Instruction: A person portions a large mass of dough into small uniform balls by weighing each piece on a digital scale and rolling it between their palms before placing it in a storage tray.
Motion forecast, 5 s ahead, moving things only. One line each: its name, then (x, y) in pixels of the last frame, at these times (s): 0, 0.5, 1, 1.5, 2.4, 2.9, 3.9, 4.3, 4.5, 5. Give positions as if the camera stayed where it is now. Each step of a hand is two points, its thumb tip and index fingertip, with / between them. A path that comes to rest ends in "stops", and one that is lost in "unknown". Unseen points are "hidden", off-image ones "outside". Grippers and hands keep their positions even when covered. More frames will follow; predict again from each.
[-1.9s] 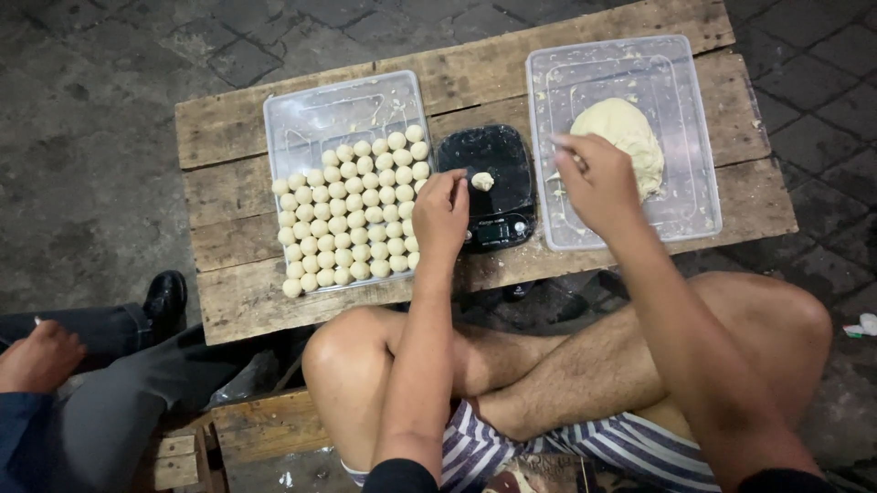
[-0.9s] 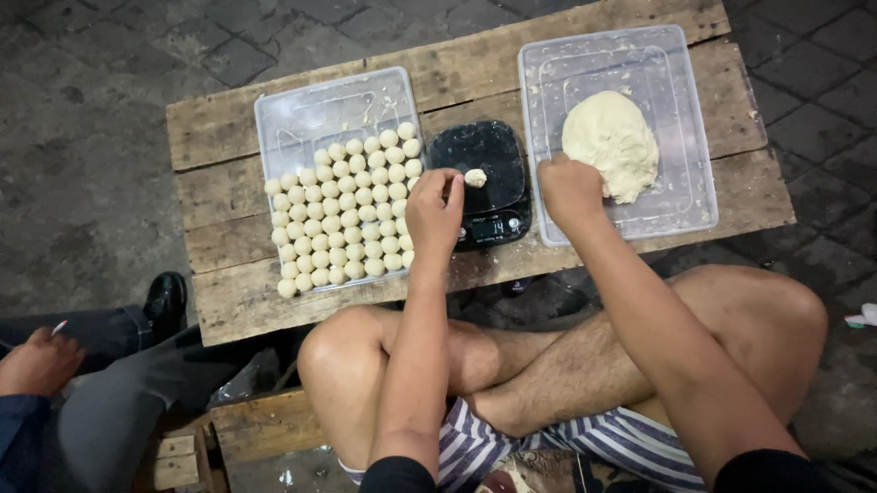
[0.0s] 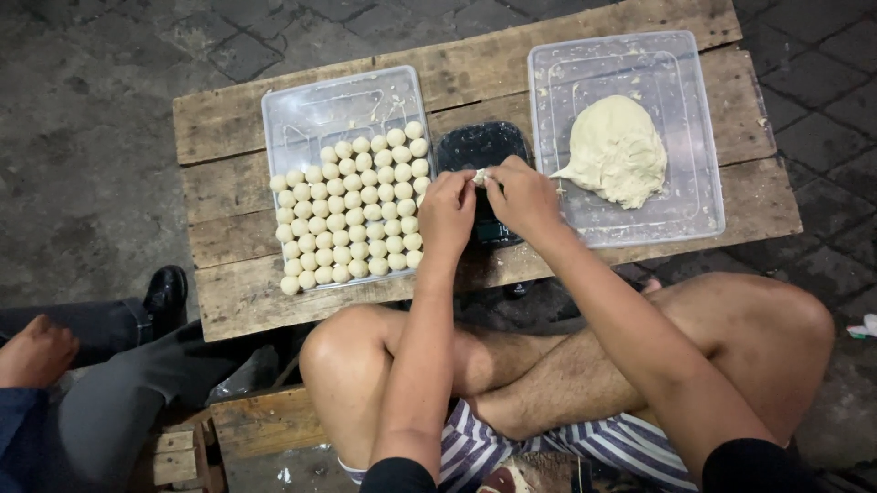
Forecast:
small dough ball: (481, 177) (481, 173) (482, 176) (483, 178) (528, 203) (577, 266) (537, 300) (517, 310) (510, 298) (497, 277)
left hand: (473, 182)/(476, 177) (479, 193)/(486, 181) (474, 183)/(478, 182) (469, 181)/(472, 179) (529, 207)/(534, 194) (563, 271)/(575, 215) (516, 267)/(552, 256) (500, 311)/(525, 244) (507, 344)/(512, 261) (483, 255)/(506, 215)
right hand: (489, 180)/(484, 177) (493, 181)/(488, 175) (564, 174)/(561, 171) (563, 183)/(557, 183) (539, 187)/(544, 161) (603, 297)/(616, 180) (522, 348)/(540, 229) (516, 338)/(526, 229) (540, 320)/(544, 210) (496, 337)/(493, 252)

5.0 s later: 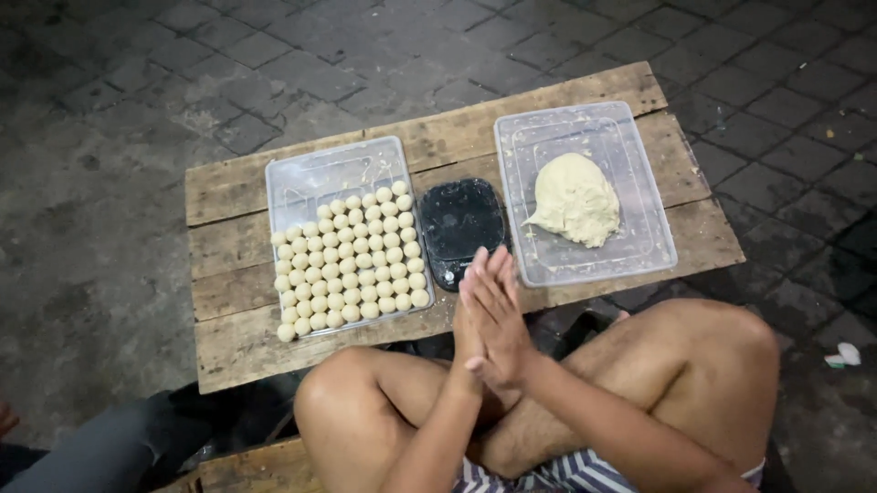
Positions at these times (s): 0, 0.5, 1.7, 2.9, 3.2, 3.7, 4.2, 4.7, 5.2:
small dough ball: (475, 306) (469, 297) (311, 215) stops
small dough ball: hidden hidden hidden hidden (609, 214) (600, 197) (493, 241) (468, 221) (461, 221)
left hand: (459, 283)/(478, 251) (458, 273)/(467, 280) (384, 210)/(381, 211) (593, 286)/(569, 275) (593, 284)/(568, 276) (586, 266)/(571, 257) (501, 243)/(495, 234) (464, 226)/(460, 204) (542, 329)/(541, 323)
right hand: (476, 357)/(468, 281) (490, 279)/(482, 278) (475, 269)/(476, 271) (594, 217)/(604, 188) (609, 219)/(608, 213) (604, 203)/(604, 191) (523, 238)/(538, 194) (540, 215)/(554, 179) (593, 213)/(599, 193)

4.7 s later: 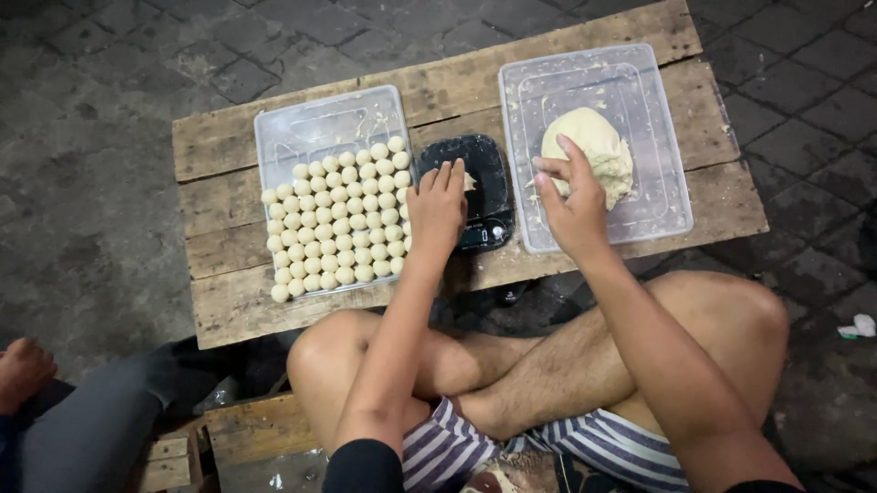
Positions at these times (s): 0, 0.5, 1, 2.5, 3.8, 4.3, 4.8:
left hand: (460, 187)/(457, 163) (540, 298)/(539, 291) (549, 303)/(551, 287) (556, 302)/(554, 297) (558, 306)/(553, 306) (559, 307)/(553, 306) (555, 307)/(558, 293)
right hand: (541, 177)/(559, 136) (604, 175)/(612, 152) (607, 163)/(614, 163) (526, 162)/(530, 148) (502, 169)/(503, 166) (468, 174)/(468, 171) (601, 167)/(603, 168)

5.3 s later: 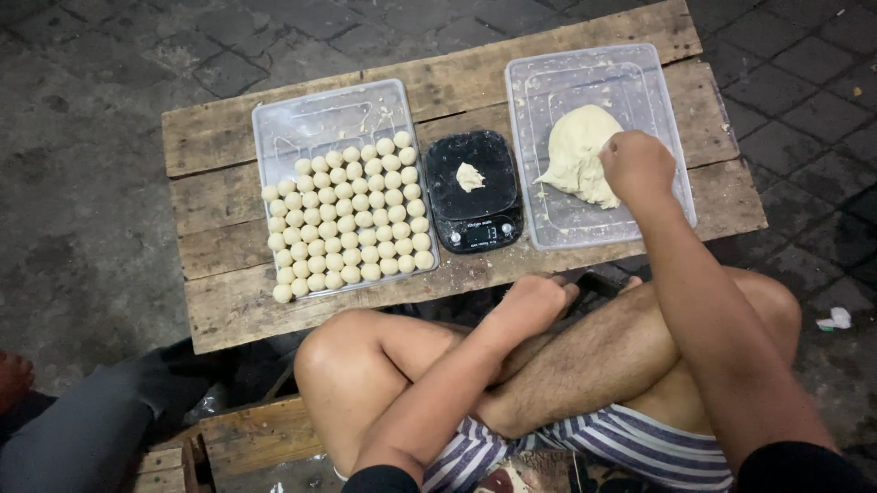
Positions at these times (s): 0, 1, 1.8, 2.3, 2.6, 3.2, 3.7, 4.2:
right hand: (611, 152)/(614, 155) (544, 162)/(545, 156) (567, 149)/(572, 145) (470, 174)/(478, 173) (577, 156)/(585, 152) (607, 144)/(613, 148) (480, 173)/(480, 173) (517, 171)/(518, 157)

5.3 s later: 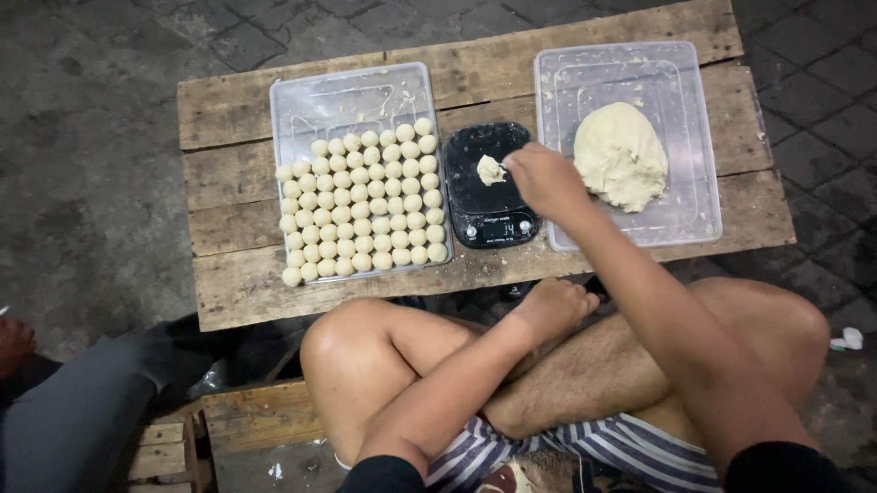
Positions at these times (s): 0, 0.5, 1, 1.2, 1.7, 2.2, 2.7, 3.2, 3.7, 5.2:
small dough ball: (491, 170) (491, 170) (491, 170) (491, 170) (491, 170) (491, 170) (491, 170) (491, 170) (499, 172) (525, 277)
left hand: (579, 312)/(581, 305) (585, 313)/(585, 306) (581, 316)/(585, 303) (580, 313)/(585, 304) (580, 312)/(582, 308) (581, 304)/(582, 304) (582, 312)/(580, 305) (580, 307)/(582, 301) (515, 185)/(491, 153) (516, 225)/(537, 182)
right hand: (512, 171)/(508, 172) (586, 160)/(592, 149) (649, 160)/(652, 165) (642, 163)/(649, 167) (521, 170)/(516, 167) (584, 156)/(589, 137) (639, 162)/(643, 163) (622, 154)/(628, 141) (601, 173)/(605, 156) (540, 334)/(555, 213)

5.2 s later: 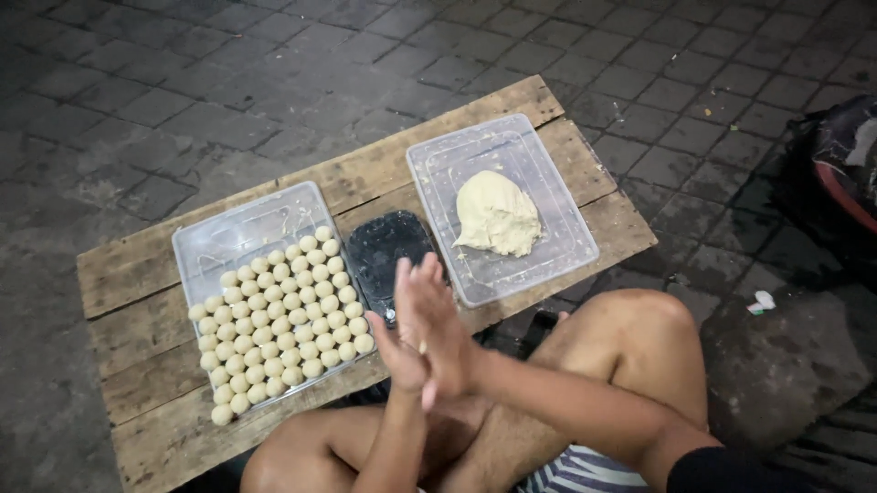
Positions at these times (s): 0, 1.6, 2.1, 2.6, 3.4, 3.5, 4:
small dough ball: (422, 348) hidden hidden hidden hidden (169, 286) hidden
left hand: (391, 308)/(405, 264) (412, 294)/(406, 281) (416, 347)/(398, 305) (400, 345)/(392, 306) (169, 272)/(188, 273) (186, 275)/(171, 276) (214, 274)/(203, 278)
right hand: (426, 401)/(407, 292) (416, 302)/(424, 240) (408, 296)/(415, 250) (400, 328)/(395, 261) (421, 278)/(413, 240) (409, 278)/(403, 248) (397, 285)/(390, 261)

